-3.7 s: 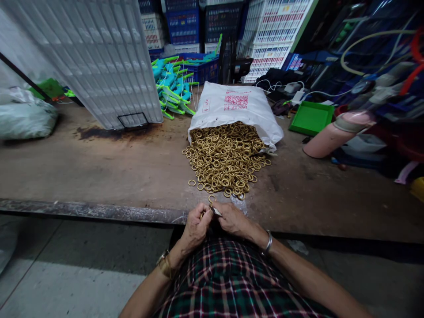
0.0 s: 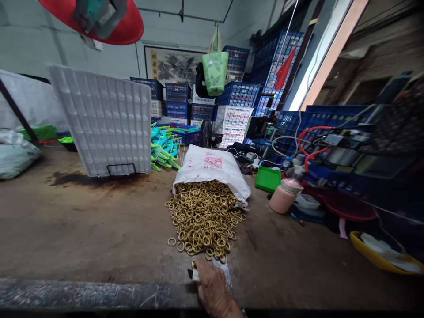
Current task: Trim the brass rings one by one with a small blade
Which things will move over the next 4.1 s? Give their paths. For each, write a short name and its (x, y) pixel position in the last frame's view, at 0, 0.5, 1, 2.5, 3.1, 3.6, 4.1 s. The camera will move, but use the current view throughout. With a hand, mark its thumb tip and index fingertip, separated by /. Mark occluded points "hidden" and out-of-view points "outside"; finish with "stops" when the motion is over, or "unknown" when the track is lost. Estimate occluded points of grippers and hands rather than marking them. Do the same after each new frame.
small blade with white taped handle: (194, 275) (192, 270) (197, 267) (209, 256) (206, 266) (201, 274) (199, 274)
right hand: (204, 283)/(193, 273) (205, 278)/(194, 267) (208, 275)/(197, 264) (202, 256)/(205, 265) (206, 269)/(202, 274) (206, 279)/(199, 278) (204, 280)/(198, 278)

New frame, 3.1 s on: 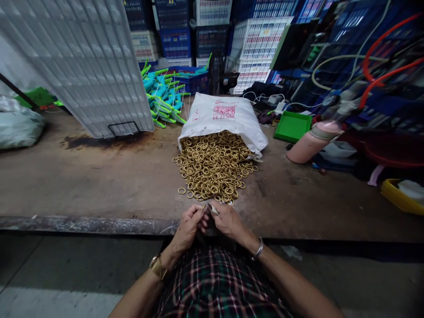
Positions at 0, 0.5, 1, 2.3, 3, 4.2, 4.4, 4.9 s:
small blade with white taped handle: (213, 209) (209, 214) (207, 214) (187, 201) (211, 197) (218, 203) (215, 208) (216, 209)
brass ring: (205, 209) (204, 211) (202, 211) (179, 218) hidden hidden hidden hidden
brass ring: hidden hidden hidden hidden (200, 200) (207, 208) stops
left hand: (204, 209)/(206, 215) (204, 211)/(205, 216) (204, 211)/(205, 216) (179, 217)/(181, 218) (195, 208)/(195, 205) (208, 215)/(207, 217) (210, 216)/(207, 219) (206, 212)/(207, 218)
right hand: (213, 211)/(210, 214) (214, 218)/(207, 217) (212, 218)/(207, 217) (194, 203)/(190, 199) (202, 197)/(207, 203) (208, 204)/(208, 203) (206, 206)/(205, 212) (212, 210)/(211, 215)

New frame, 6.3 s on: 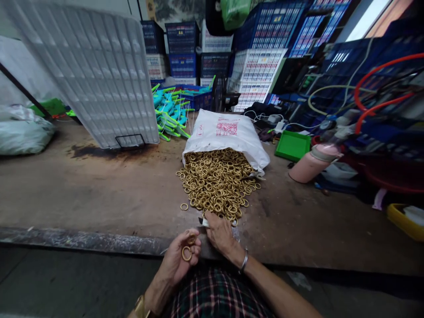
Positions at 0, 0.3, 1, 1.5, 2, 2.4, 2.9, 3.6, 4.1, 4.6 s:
small blade with white taped handle: (204, 222) (208, 220) (216, 219) (215, 220) (208, 229) (206, 227) (181, 208) (184, 213) (204, 221) (205, 221)
brass ring: hidden hidden (206, 224) (205, 228) (202, 229) (200, 232) (173, 234) hidden hidden hidden
brass ring: (184, 207) (184, 207) (184, 207) (184, 207) (184, 207) (184, 207) (183, 208) (181, 210) (193, 227) (194, 229)
handful of brass rings: (187, 253) (189, 244) hidden hidden hidden hidden (168, 252) (174, 241) hidden hidden
left hand: (191, 233)/(195, 234) (194, 225)/(194, 230) (206, 225)/(208, 229) (204, 225)/(204, 236) (201, 225)/(202, 234) (201, 233)/(201, 243) (171, 230)/(173, 235) (177, 221)/(178, 224) (196, 229)/(197, 234) (193, 229)/(195, 237)
right hand: (211, 226)/(205, 220) (213, 223)/(208, 220) (207, 218)/(211, 228) (206, 219)/(208, 227) (212, 235)/(206, 234) (210, 234)/(204, 231) (187, 209)/(186, 207) (188, 218)/(183, 215) (195, 221)/(198, 232) (197, 222)/(197, 231)

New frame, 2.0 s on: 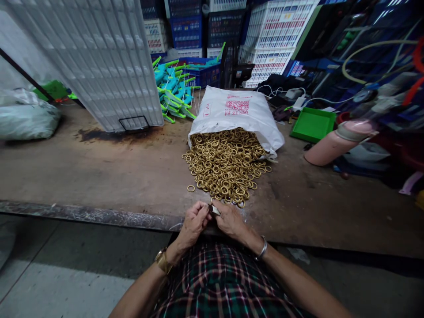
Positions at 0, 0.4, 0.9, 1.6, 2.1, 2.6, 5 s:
small blade with white taped handle: (215, 209) (213, 207) (188, 189) (191, 194) (211, 202) (212, 202) hidden
brass ring: (209, 208) (208, 211) (181, 212) hidden hidden hidden hidden
brass ring: (191, 188) (191, 188) (190, 189) (188, 191) (200, 207) (201, 209) hidden
handful of brass rings: hidden hidden (176, 228) (182, 219) hidden hidden hidden
left hand: (208, 205)/(209, 214) (208, 212)/(208, 221) (179, 209)/(181, 213) (184, 201)/(185, 203) (203, 208)/(204, 213) (201, 209)/(203, 216) unknown
right hand: (219, 214)/(213, 213) (217, 213)/(211, 211) (194, 190)/(193, 189) (195, 199)/(190, 196) (202, 201)/(205, 212) (204, 202)/(204, 211) unknown

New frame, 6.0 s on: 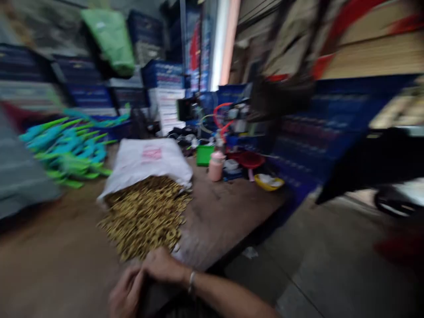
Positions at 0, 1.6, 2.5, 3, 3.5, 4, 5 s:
small blade with white taped handle: hidden (152, 269) (137, 250) (156, 241) (153, 246) (157, 246) (146, 268)
brass ring: hidden hidden hidden (148, 248) (141, 260) (137, 264) (134, 274)
right hand: (142, 262)/(147, 267) (158, 274)/(151, 273) (140, 256)/(141, 252) (147, 251)/(146, 252) (141, 254)/(146, 260) (148, 250)/(147, 250) (151, 270)/(145, 273)

